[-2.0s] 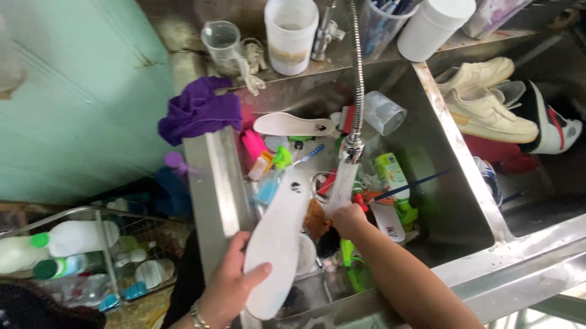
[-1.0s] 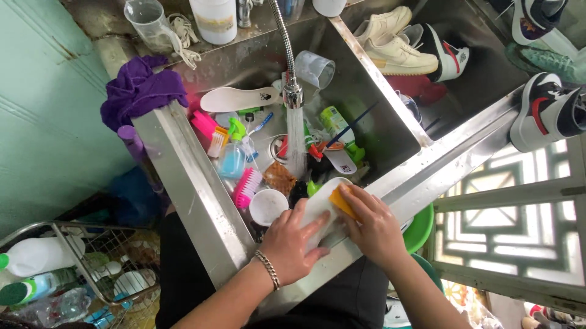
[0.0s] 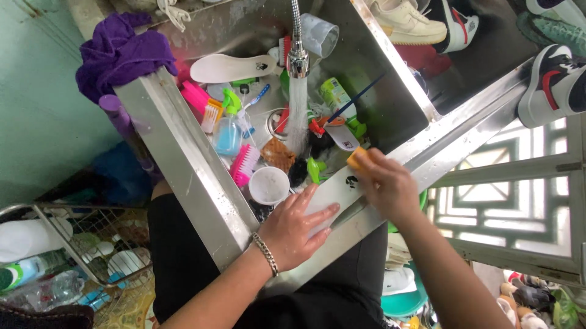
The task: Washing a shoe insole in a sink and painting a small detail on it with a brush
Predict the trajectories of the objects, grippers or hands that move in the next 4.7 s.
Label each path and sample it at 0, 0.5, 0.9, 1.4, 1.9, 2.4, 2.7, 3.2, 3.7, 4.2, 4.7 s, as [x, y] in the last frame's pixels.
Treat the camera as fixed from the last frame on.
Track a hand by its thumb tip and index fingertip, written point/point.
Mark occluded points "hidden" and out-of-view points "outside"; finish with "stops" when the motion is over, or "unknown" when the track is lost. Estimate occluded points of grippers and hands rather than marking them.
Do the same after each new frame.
white insole with black logo: [327, 201] [327, 202] [323, 201] [330, 201] [279, 170] [236, 113] [234, 113] [227, 108] [241, 115] [233, 111] [227, 109]
orange scrubbing sponge: [358, 160] [349, 165] [339, 172] [357, 164] [307, 153] stops
long blue paintbrush: [354, 99] [354, 99] [354, 99] [354, 99] [340, 114] [430, 41] outside outside [286, 65] [286, 75] [287, 73]
left hand: [327, 230]/[339, 208] [326, 230]/[339, 209] [328, 229]/[341, 208] [329, 231]/[341, 208] [280, 174]/[271, 147] [236, 120]/[225, 103] [215, 103]/[218, 85] [194, 97]/[219, 80] [212, 103]/[226, 88] [215, 101]/[224, 87] [209, 96]/[221, 82]
right hand: [355, 179]/[350, 162] [344, 184]/[339, 168] [347, 181]/[341, 166] [359, 173]/[353, 162] [346, 101]/[363, 109] [430, 19]/[419, 28] outside outside [272, 61]/[277, 61] [270, 64]/[275, 68] [274, 62]/[279, 66]

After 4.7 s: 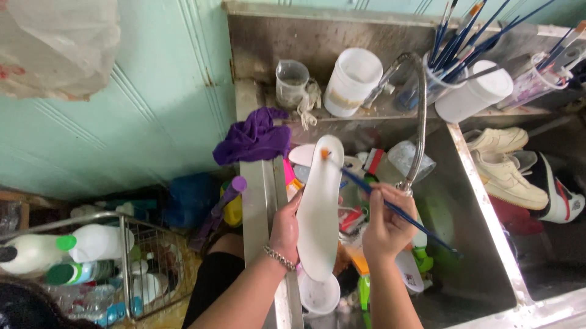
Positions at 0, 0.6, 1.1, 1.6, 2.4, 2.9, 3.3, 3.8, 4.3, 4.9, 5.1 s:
white insole with black logo: [320, 208] [321, 209] [322, 206] [320, 205] [319, 204] [318, 198] [311, 192] [306, 189] [317, 197] [320, 199] [322, 201]
long blue paintbrush: [389, 203] [387, 201] [327, 69] [402, 150] [387, 133] [362, 82] [397, 256] [401, 299] [334, 74] [402, 139] [399, 158]
left hand: [310, 193]/[323, 182] [302, 186]/[325, 185] [303, 183]/[332, 183] [297, 182]/[333, 186] [297, 183]/[325, 186] [295, 180]/[324, 178] [290, 184]/[310, 179] [287, 179]/[311, 173] [296, 180]/[328, 182] [299, 180]/[329, 179] [302, 182]/[331, 186]
right hand: [380, 188]/[384, 193] [380, 192]/[383, 197] [313, 71]/[314, 71] [397, 135]/[399, 144] [378, 121]/[384, 125] [343, 76]/[350, 79] [397, 252]/[408, 261] [392, 285]/[400, 297] [326, 74]/[331, 75] [391, 124]/[396, 135] [391, 145]/[396, 157]

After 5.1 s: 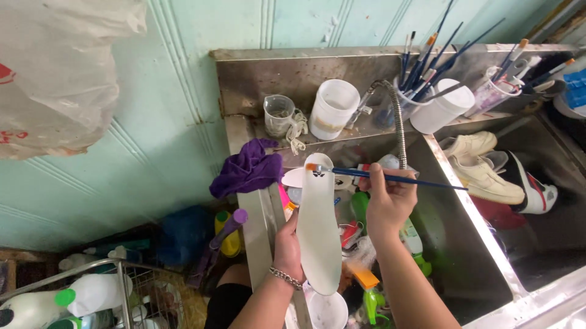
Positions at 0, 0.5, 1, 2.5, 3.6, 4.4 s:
white insole with black logo: [319, 224] [318, 226] [317, 225] [319, 223] [335, 219] [335, 219]
white insole with black 'Off' logo: [294, 178] [294, 178] [294, 178] [294, 178] [310, 176] [297, 216]
long blue paintbrush: [385, 177] [389, 188] [382, 186] [384, 176] [478, 256] [471, 246]
left hand: [298, 208]/[326, 208] [301, 208]/[322, 212] [300, 208]/[319, 212] [303, 205]/[323, 206] [299, 181]/[284, 173] [274, 244]/[263, 224]
right hand: [377, 166]/[383, 176] [378, 179]/[384, 183] [368, 175]/[375, 180] [367, 166]/[373, 171] [477, 242]/[478, 253] [470, 232]/[472, 245]

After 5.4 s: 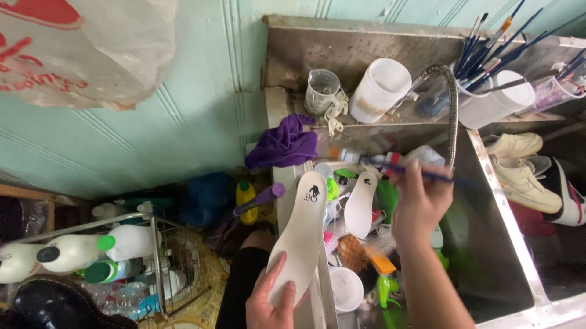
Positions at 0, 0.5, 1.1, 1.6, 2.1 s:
long blue paintbrush: [403, 169] [383, 205] [386, 195] [350, 78] [388, 156]
right hand: [410, 163]/[418, 172] [376, 201]/[381, 206] [379, 189]/[384, 194] [341, 78]/[344, 79] [397, 148]/[403, 156]

